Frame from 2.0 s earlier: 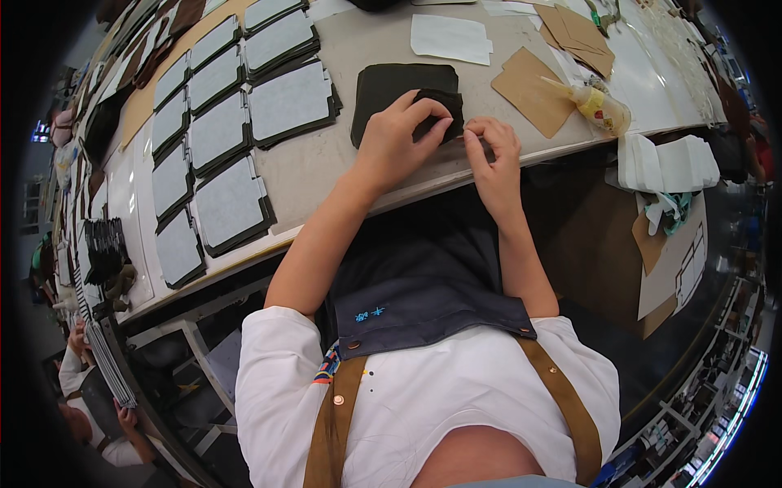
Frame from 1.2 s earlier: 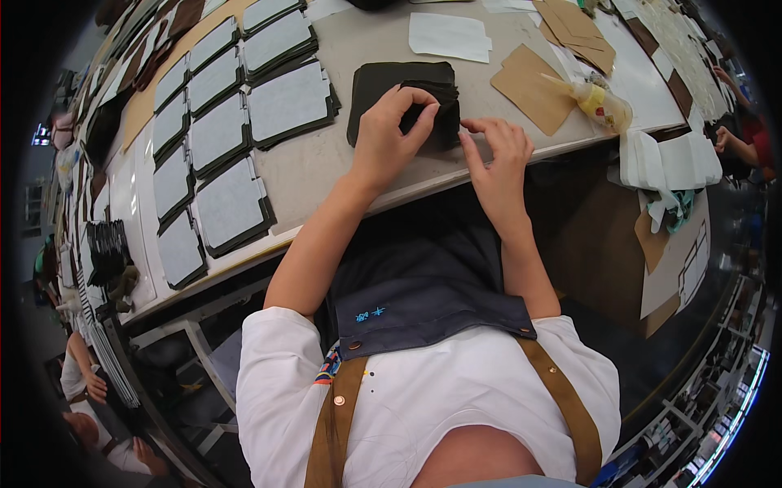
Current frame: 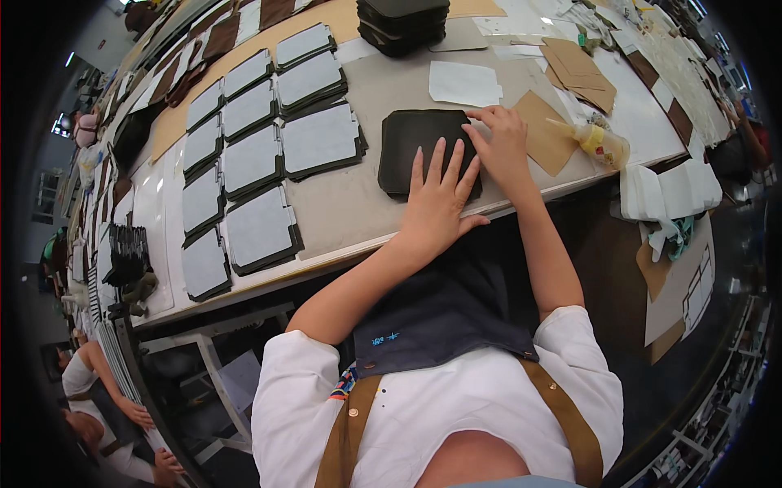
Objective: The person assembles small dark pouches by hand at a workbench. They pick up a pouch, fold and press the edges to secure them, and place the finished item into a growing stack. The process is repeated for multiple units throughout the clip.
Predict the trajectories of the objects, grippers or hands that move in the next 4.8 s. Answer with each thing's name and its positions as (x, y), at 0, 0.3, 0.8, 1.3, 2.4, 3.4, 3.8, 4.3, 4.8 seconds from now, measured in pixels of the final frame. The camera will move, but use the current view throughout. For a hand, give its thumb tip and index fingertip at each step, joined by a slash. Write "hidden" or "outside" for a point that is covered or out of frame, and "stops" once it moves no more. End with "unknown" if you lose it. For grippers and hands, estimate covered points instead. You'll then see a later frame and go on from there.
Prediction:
single dark leather piece: (428, 151) (427, 150) (438, 137) (431, 81) (402, 3) stops
left hand: (485, 220)/(477, 158) (487, 220)/(471, 153) (404, 132)/(396, 121) (401, 89)/(394, 77) (385, 27)/(409, 14) (345, 15)/(374, 5) (412, 33)/outside (408, 26)/outside (406, 23)/outside
right hand: (468, 128)/(470, 117) (461, 122)/(465, 117) (476, 97)/(477, 98) (463, 79)/(457, 74) (438, 83)/(438, 82) (443, 78)/(445, 79) stops

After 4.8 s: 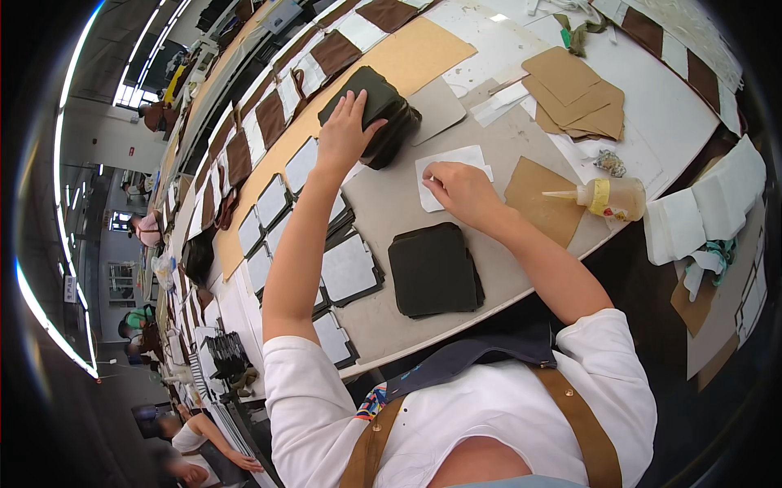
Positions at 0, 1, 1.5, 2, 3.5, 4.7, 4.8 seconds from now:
stack of dark leather pieces: (434, 270) (434, 270) (434, 270) (434, 270) (446, 248) (422, 209) (422, 209)
stack of dark leather pieces: (363, 105) (354, 108) (288, 96) (307, 248) (372, 331) (447, 289) (446, 289)
left hand: (380, 119)/(361, 90) (363, 132)/(362, 105) (272, 92)/(273, 88) (266, 253)/(285, 235) (344, 332)/(359, 318) (426, 273)/(419, 256) (428, 272)/(424, 251)
right hand: (428, 183)/(432, 182) (429, 185)/(434, 183) (431, 183)/(436, 181) (408, 151)/(395, 131) (448, 238)/(445, 207) (478, 239)/(475, 221) (498, 264)/(494, 250)

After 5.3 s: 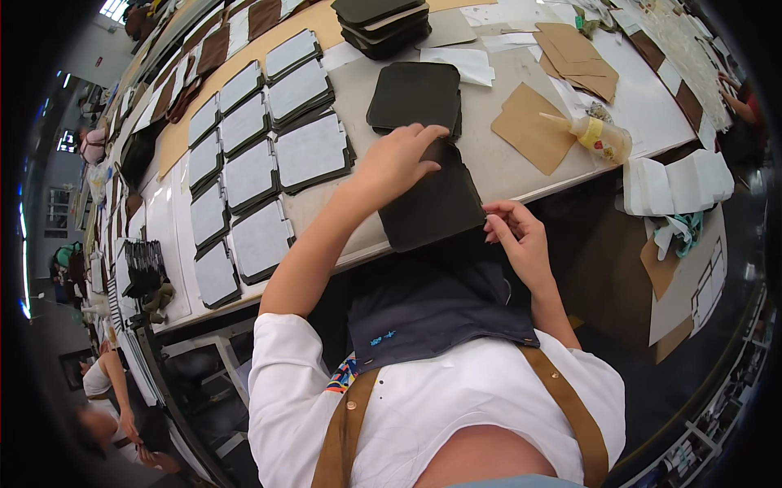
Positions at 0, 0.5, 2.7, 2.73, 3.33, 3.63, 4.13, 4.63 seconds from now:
left hand: (437, 169)/(438, 134) (435, 247)/(445, 177) (435, 219)/(436, 211) (433, 217)/(434, 210) (436, 220)/(450, 201) (439, 227)/(456, 211) (438, 221)/(441, 210) (436, 217)/(431, 210)
right hand: (492, 216)/(486, 209) (457, 234)/(450, 248) (472, 237)/(471, 226) (472, 236)/(470, 226) (473, 234)/(468, 221) (478, 238)/(475, 229) stops

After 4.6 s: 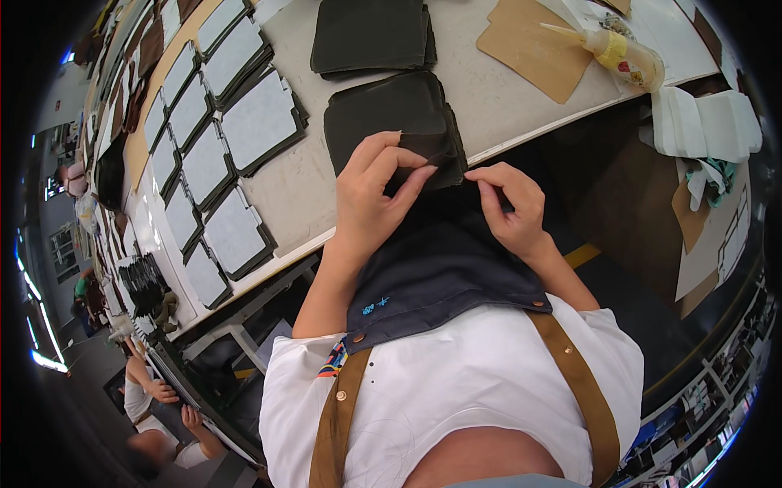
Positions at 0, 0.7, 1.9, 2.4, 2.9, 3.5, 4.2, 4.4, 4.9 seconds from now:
left hand: (421, 169)/(412, 162) (432, 186)/(416, 170) (426, 171)/(416, 162) (412, 154)/(409, 146) (427, 176)/(426, 162) (425, 171)/(413, 163) (425, 170)/(411, 165) (428, 171)/(412, 167) (420, 169)/(424, 159)
right hand: (478, 182)/(472, 174) (466, 184)/(459, 170) (469, 179)/(465, 168) (468, 180)/(466, 169) (466, 178)/(466, 168) (466, 173)/(469, 156) (452, 175)/(450, 156) (454, 175)/(452, 154) (453, 179)/(461, 152)

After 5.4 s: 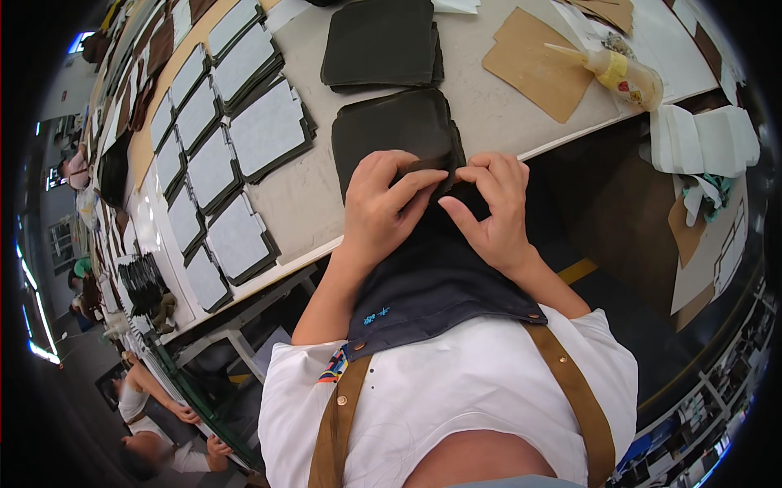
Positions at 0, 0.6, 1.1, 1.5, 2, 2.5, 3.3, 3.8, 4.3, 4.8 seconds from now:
left hand: (429, 187)/(437, 173) (433, 188)/(433, 170) (425, 183)/(431, 169) (425, 183)/(430, 167) (413, 185)/(435, 171) (445, 197)/(434, 178) (435, 188)/(437, 176) (435, 183)/(425, 178) (425, 182)/(439, 171) (446, 192)/(432, 181)
right hand: (449, 196)/(460, 179) (449, 196)/(457, 177) (446, 193)/(451, 180) (448, 193)/(450, 179) (487, 196)/(475, 184) (485, 200)/(462, 185) (480, 194)/(469, 183) (476, 192)/(466, 182) (486, 193)/(478, 186) (481, 190)/(475, 183)

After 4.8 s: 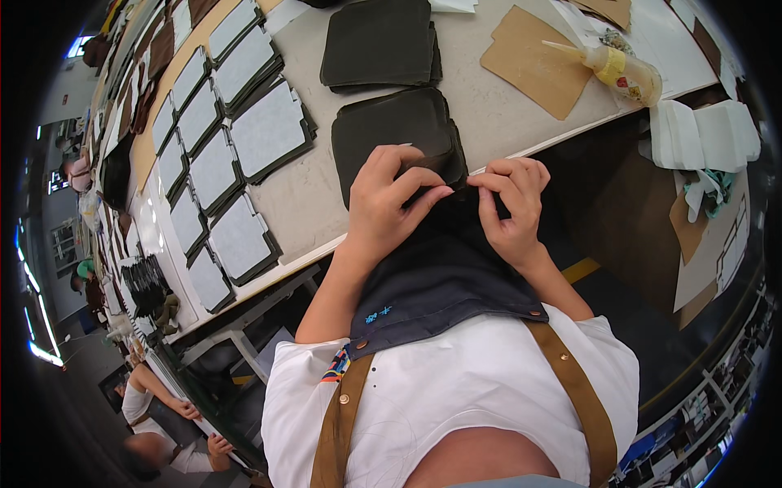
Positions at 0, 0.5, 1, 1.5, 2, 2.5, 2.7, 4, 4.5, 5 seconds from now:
left hand: (445, 191)/(431, 180) (441, 189)/(427, 180) (438, 183)/(427, 166) (430, 181)/(447, 155) (433, 183)/(444, 163) (425, 182)/(450, 153) (417, 179)/(450, 161) (430, 187)/(444, 163) (425, 185)/(441, 166) (443, 198)/(441, 172)
right hand: (481, 188)/(474, 181) (475, 189)/(470, 172) (458, 190)/(460, 168) (475, 180)/(476, 159) (485, 179)/(476, 152) (488, 187)/(472, 169) (486, 195)/(470, 186) (479, 201)/(463, 189) (480, 202)/(465, 191) (475, 198)/(459, 187)

